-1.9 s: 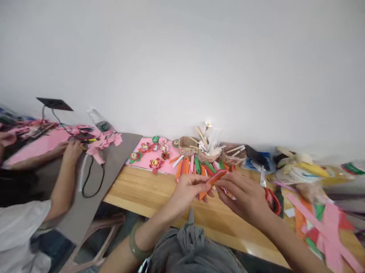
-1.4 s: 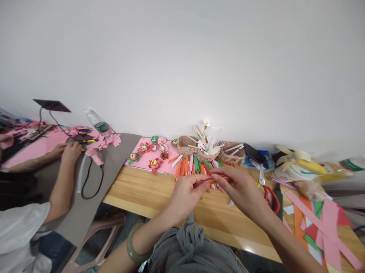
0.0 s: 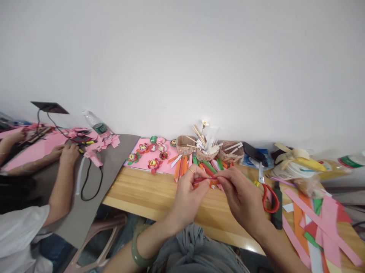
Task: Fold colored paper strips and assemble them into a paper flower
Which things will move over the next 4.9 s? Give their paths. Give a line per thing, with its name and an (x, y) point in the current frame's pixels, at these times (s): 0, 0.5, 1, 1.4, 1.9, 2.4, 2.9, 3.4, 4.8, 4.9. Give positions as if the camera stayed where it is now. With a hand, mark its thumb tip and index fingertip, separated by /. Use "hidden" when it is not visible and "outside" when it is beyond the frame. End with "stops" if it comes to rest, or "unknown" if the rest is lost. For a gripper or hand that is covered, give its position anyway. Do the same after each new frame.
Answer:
bundle of folded orange and pink paper strips: (208, 180) (207, 180) (207, 181) (206, 181) (210, 181) (208, 177) (207, 171) (205, 172) (210, 178) (212, 182)
left hand: (208, 179)/(208, 181) (208, 179)/(212, 183) (210, 181)/(215, 174) (211, 178)/(217, 178) (215, 180)/(218, 179) (209, 176)/(214, 174) (208, 173)/(214, 169) (205, 175)/(212, 168) (216, 187)/(207, 177) (209, 181)/(210, 181)
right hand: (220, 178)/(214, 181) (217, 177)/(212, 182) (215, 175)/(212, 181) (213, 171)/(211, 181) (221, 184)/(213, 173) (215, 178)/(212, 163) (211, 176)/(206, 170) (210, 178)/(205, 176) (211, 175)/(209, 182) (210, 177)/(208, 185)

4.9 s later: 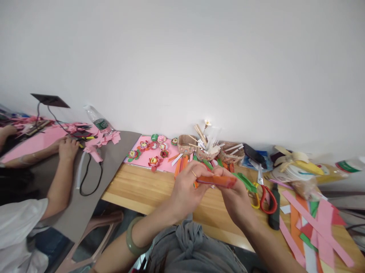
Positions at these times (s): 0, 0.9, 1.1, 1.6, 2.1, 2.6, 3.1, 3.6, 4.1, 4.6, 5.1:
bundle of folded orange and pink paper strips: (215, 180) (216, 168) (217, 174) (217, 183) (215, 176) (217, 178) (216, 185) (211, 181) (216, 184) (204, 196) (216, 195)
left hand: (212, 180)/(214, 179) (219, 187)/(216, 183) (202, 168)/(208, 174) (225, 186)/(218, 191) (216, 180)/(216, 180) (219, 180)/(227, 184) (220, 178)/(213, 190) (219, 181)/(210, 177) (209, 200)/(211, 199) (211, 191)/(200, 200) (207, 194)/(215, 193)
right hand: (213, 176)/(211, 184) (222, 166)/(218, 175) (223, 172)/(220, 177) (226, 185)/(219, 186) (218, 172)/(212, 183) (230, 183)/(220, 178) (225, 198)/(217, 205) (214, 180)/(219, 190) (217, 185)/(221, 193) (206, 199)/(207, 208) (214, 185)/(216, 198)

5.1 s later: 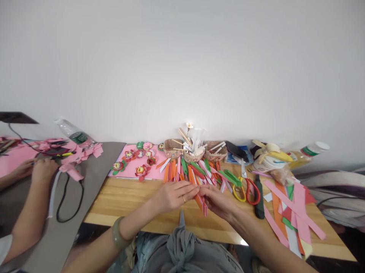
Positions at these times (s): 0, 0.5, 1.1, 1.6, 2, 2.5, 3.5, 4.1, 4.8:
bundle of folded orange and pink paper strips: (200, 196) (195, 182) (195, 192) (198, 190) (196, 192) (202, 193) (202, 197) (199, 195) (196, 189)
left hand: (191, 198)/(199, 195) (194, 186)/(198, 179) (191, 178)/(194, 193) (195, 192)/(202, 201) (198, 196)/(199, 200) (204, 199)/(201, 198) (207, 200)/(207, 191) (210, 200)/(206, 192) (206, 195)/(202, 190)
right hand: (199, 187)/(201, 200) (199, 185)/(201, 193) (200, 195)/(201, 201) (200, 185)/(207, 197) (200, 198)/(202, 203) (207, 189)/(205, 199) (215, 199)/(208, 191) (212, 200)/(203, 195) (208, 195)/(199, 192)

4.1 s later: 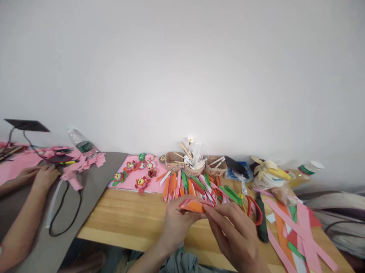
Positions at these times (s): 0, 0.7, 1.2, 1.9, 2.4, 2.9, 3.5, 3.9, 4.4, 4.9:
bundle of folded orange and pink paper strips: (198, 207) (195, 202) (197, 197) (203, 200) (201, 214) (202, 213) (199, 209) (199, 208) (200, 209) (202, 206)
left hand: (209, 213)/(205, 204) (205, 208)/(201, 203) (197, 198)/(192, 186) (200, 199)/(197, 189) (206, 210)/(207, 213) (207, 210)/(204, 203) (207, 221)/(201, 200) (210, 236)/(192, 181) (189, 212)/(196, 202) (198, 207)/(200, 203)
right hand: (211, 212)/(202, 206) (207, 208)/(199, 204) (210, 211)/(201, 201) (208, 212)/(205, 202) (202, 231)/(198, 197) (212, 216)/(203, 204) (207, 211)/(200, 206) (208, 213)/(201, 213) (205, 210)/(204, 213) (207, 208)/(204, 210)

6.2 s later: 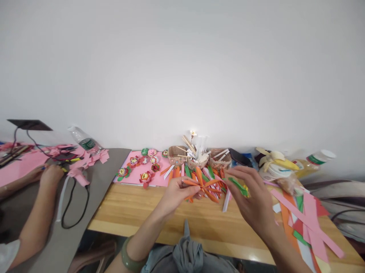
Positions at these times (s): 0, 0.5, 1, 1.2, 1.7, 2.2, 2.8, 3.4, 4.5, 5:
bundle of folded orange and pink paper strips: (203, 188) (206, 191) (209, 199) (210, 199) (211, 201) (209, 197) (208, 194) (209, 194) (204, 196) (201, 190)
left hand: (203, 187)/(202, 187) (190, 178)/(202, 180) (216, 202)/(214, 201) (215, 201)/(212, 199) (217, 204)/(213, 202) (215, 197)/(209, 194) (207, 200)/(207, 170) (207, 194)/(210, 191) (197, 195)/(197, 190) (186, 165)/(196, 171)
right hand: (228, 182)/(225, 176) (215, 192)/(209, 192) (216, 194)/(214, 202) (218, 192)/(215, 200) (219, 193)/(217, 201) (213, 208)/(212, 200) (215, 198)/(210, 192) (213, 197)/(208, 190) (217, 201)/(212, 193) (214, 191)/(208, 188)

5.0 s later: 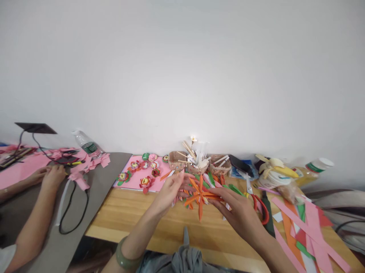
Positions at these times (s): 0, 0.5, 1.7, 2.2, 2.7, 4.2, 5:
bundle of folded orange and pink paper strips: (200, 195) (200, 184) (217, 205) (212, 200) (209, 202) (212, 214) (210, 214)
left hand: (185, 170)/(196, 177) (205, 182)/(202, 178) (213, 212)/(218, 208) (209, 203)/(212, 200) (212, 206)/(206, 201) (206, 212)/(215, 215) (209, 215)/(207, 214)
right hand: (212, 196)/(207, 193) (206, 181)/(203, 175) (224, 210)/(219, 207) (216, 202)/(216, 200) (212, 201)/(216, 205) (216, 212)/(216, 220) (208, 210)/(215, 213)

